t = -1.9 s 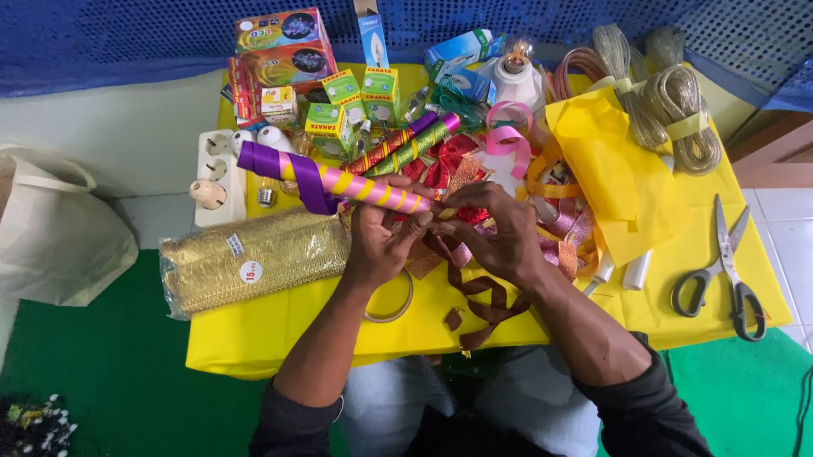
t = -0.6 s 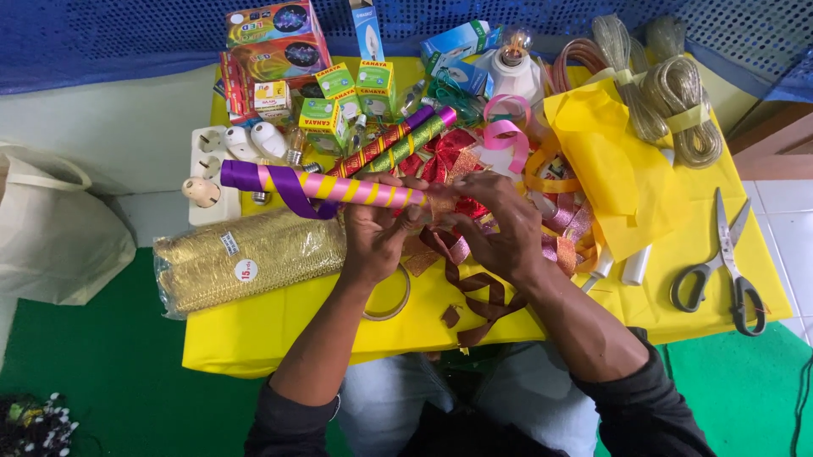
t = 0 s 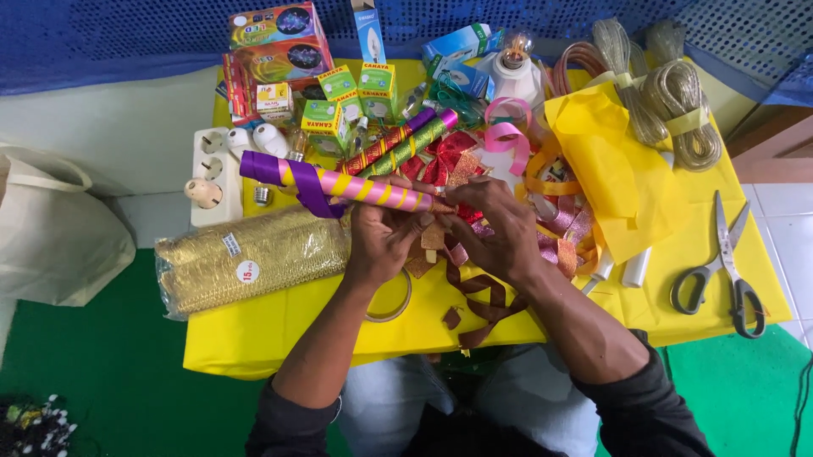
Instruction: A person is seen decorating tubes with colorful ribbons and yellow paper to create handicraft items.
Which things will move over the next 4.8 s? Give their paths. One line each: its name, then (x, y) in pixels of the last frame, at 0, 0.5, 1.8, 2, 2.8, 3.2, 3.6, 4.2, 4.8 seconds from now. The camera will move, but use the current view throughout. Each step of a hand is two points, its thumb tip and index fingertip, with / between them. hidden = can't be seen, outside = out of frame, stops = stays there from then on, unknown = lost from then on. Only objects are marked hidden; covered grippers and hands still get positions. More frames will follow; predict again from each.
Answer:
pink and yellow striped tube with purple ribbon end: (343, 185) (345, 181) (332, 195) (332, 197) (348, 219) (337, 211) (337, 200) (341, 210) (351, 205)
left hand: (435, 218)/(412, 193) (431, 214)/(414, 193) (416, 202)/(393, 181) (418, 207)/(394, 189) (439, 222)/(411, 203) (425, 221)/(394, 202) (419, 207)/(397, 195) (433, 219)/(407, 200) (437, 229)/(415, 207)
right hand: (443, 215)/(445, 195) (446, 216)/(444, 191) (442, 227)/(429, 232) (445, 226)/(434, 226) (452, 204)/(458, 206) (445, 208)/(455, 192) (440, 211)/(441, 198) (436, 220)/(438, 206) (441, 225)/(437, 204)

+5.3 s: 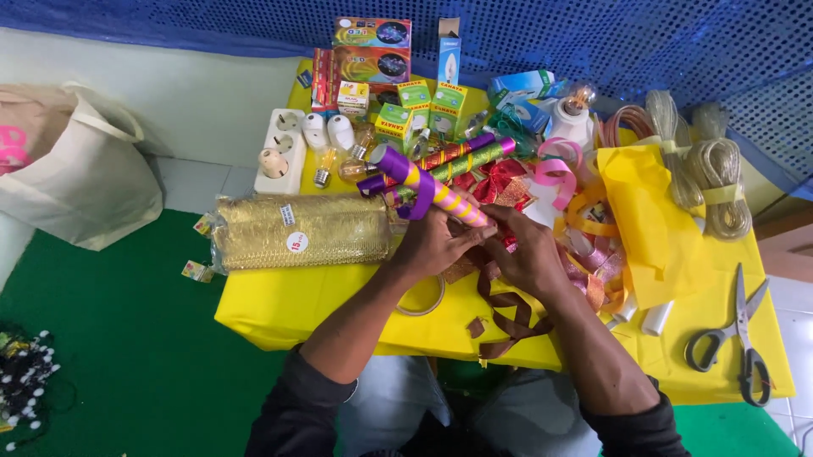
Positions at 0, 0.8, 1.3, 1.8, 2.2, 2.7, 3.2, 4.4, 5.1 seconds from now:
pink and yellow striped tube with purple ribbon end: (438, 194) (459, 180) (456, 183) (461, 190) (460, 189) (464, 186) (469, 186) (463, 195) (459, 223)
left hand: (491, 234)/(477, 209) (432, 186)/(409, 151) (422, 183)/(410, 160) (435, 186)/(423, 167) (427, 185)/(422, 171) (433, 192)/(405, 150) (414, 178)/(398, 160) (420, 185)/(401, 172) (434, 190)/(415, 181)
right hand: (484, 241)/(483, 208) (504, 213)/(507, 193) (503, 216)/(508, 195) (492, 221)/(500, 197) (512, 218)/(506, 195) (517, 217)/(512, 196) (514, 218)/(514, 196) (503, 227)/(498, 204) (483, 278)/(467, 250)

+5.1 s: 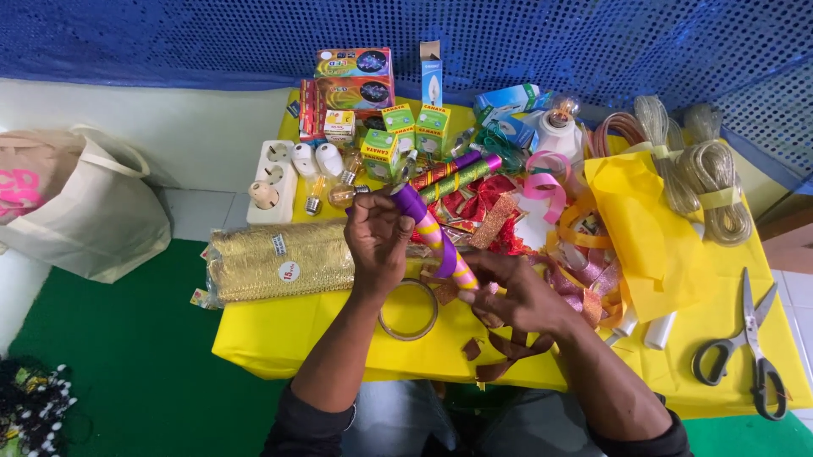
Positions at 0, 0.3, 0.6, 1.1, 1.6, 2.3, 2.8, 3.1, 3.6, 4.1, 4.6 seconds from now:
pink and yellow striped tube with purple ribbon end: (441, 248) (452, 261) (456, 262) (457, 259) (455, 265) (457, 254) (460, 236) (462, 238) (460, 262) (460, 275) (455, 235)
left hand: (413, 217)/(396, 208) (426, 222)/(407, 211) (433, 222)/(416, 212) (419, 223)/(413, 216) (416, 225)/(400, 219) (424, 223)/(417, 182) (425, 215)/(413, 175) (425, 212)/(413, 175) (427, 218)/(423, 184) (425, 224)/(419, 190) (421, 216)/(406, 182)
right hand: (468, 302)/(451, 275) (466, 306)/(454, 281) (464, 295)/(447, 270) (471, 283)/(450, 246) (472, 294)/(448, 245) (473, 281)/(454, 241) (466, 272)/(456, 231) (469, 272)/(458, 239) (467, 282)/(451, 249) (467, 284)/(443, 267) (464, 258)/(452, 229)

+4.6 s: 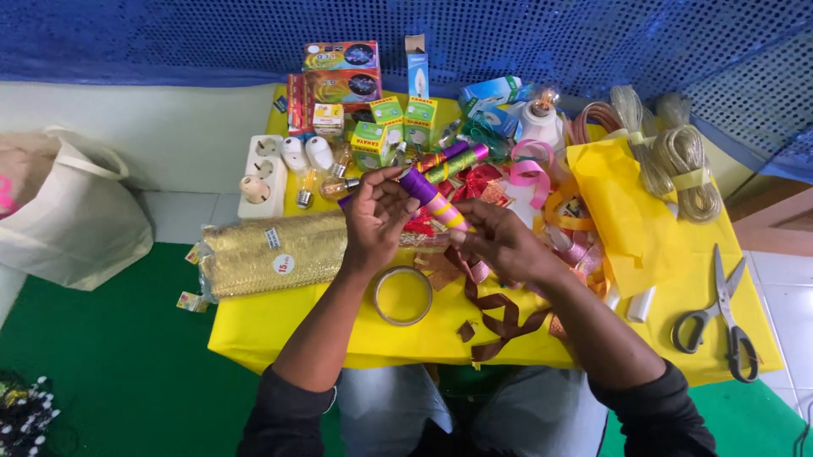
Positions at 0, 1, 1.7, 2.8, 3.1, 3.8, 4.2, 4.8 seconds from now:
pink and yellow striped tube with purple ribbon end: (451, 218) (459, 244) (467, 236) (462, 240) (462, 238) (457, 245) (457, 253) (458, 256)
left hand: (417, 201)/(401, 168) (423, 210)/(409, 178) (414, 204)/(403, 184) (417, 202)/(411, 190) (424, 209)/(416, 185) (420, 208)/(415, 182) (419, 219)/(419, 187) (405, 222)/(414, 192)
right hand: (460, 240)/(447, 213) (467, 247)/(446, 228) (477, 234)/(457, 211) (471, 241)/(445, 221) (472, 238)/(447, 219) (465, 240)/(439, 220) (465, 251)/(436, 236) (470, 262)/(443, 245)

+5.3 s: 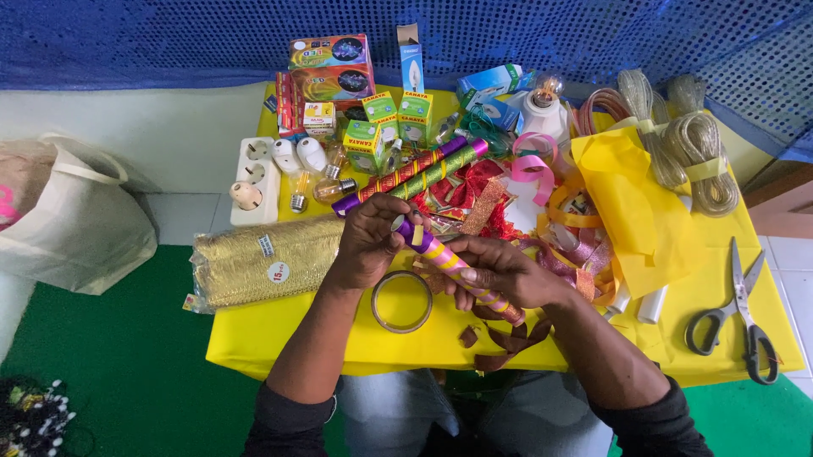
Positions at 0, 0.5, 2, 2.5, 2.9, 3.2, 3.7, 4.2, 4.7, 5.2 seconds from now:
pink and yellow striped tube with purple ribbon end: (457, 269) (454, 259) (451, 259) (453, 255) (455, 260) (454, 263) (443, 251) (440, 242) (444, 220) (397, 193)
left hand: (401, 241)/(406, 212) (398, 236)/(404, 209) (392, 240)/(396, 210) (406, 237)/(406, 207) (405, 241)/(405, 210) (401, 248)/(398, 213) (392, 227)/(384, 199) (386, 217)/(381, 191) (441, 231)/(431, 190) (373, 187)/(363, 176)
right hand: (468, 272)/(440, 258) (469, 265)/(445, 249) (467, 281)/(445, 253) (469, 271)/(445, 253) (474, 271)/(447, 256) (474, 272)/(446, 260) (466, 276)/(447, 250) (464, 275)/(448, 239) (471, 258)/(456, 221) (476, 244)/(470, 210)

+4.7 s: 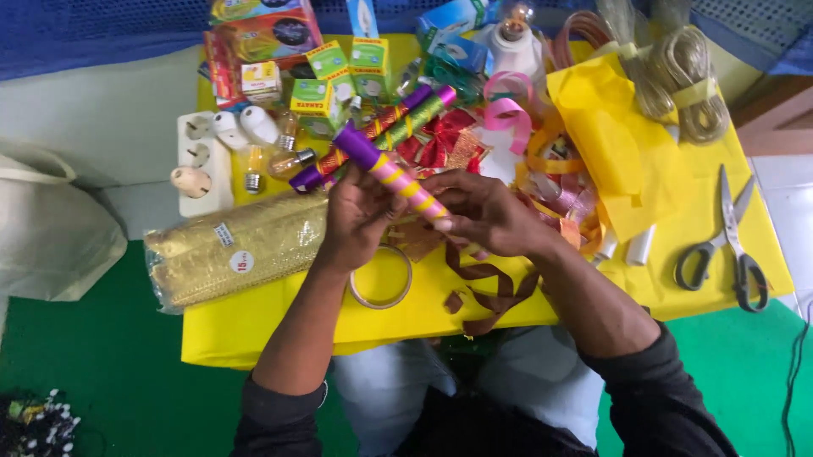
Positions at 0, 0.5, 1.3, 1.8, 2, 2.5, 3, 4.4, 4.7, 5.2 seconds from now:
pink and yellow striped tube with purple ribbon end: (409, 188) (355, 163) (361, 164) (361, 164) (361, 166) (358, 169) (344, 175) (378, 211) (385, 206) (391, 205)
left hand: (406, 201)/(392, 156) (327, 158)/(316, 146) (365, 168)/(325, 138) (369, 172)/(327, 138) (371, 173)/(330, 140) (366, 176)/(324, 137) (350, 180)/(313, 141) (371, 211)/(355, 190) (371, 210)/(355, 193) (367, 204)/(355, 187)
right hand: (442, 227)/(422, 188) (446, 210)/(436, 174) (451, 186)/(450, 162) (448, 192)/(449, 157) (453, 189)/(450, 161) (453, 208)/(458, 158) (514, 200)/(490, 185) (480, 228)/(467, 213) (475, 236)/(472, 215) (477, 238)/(476, 214)

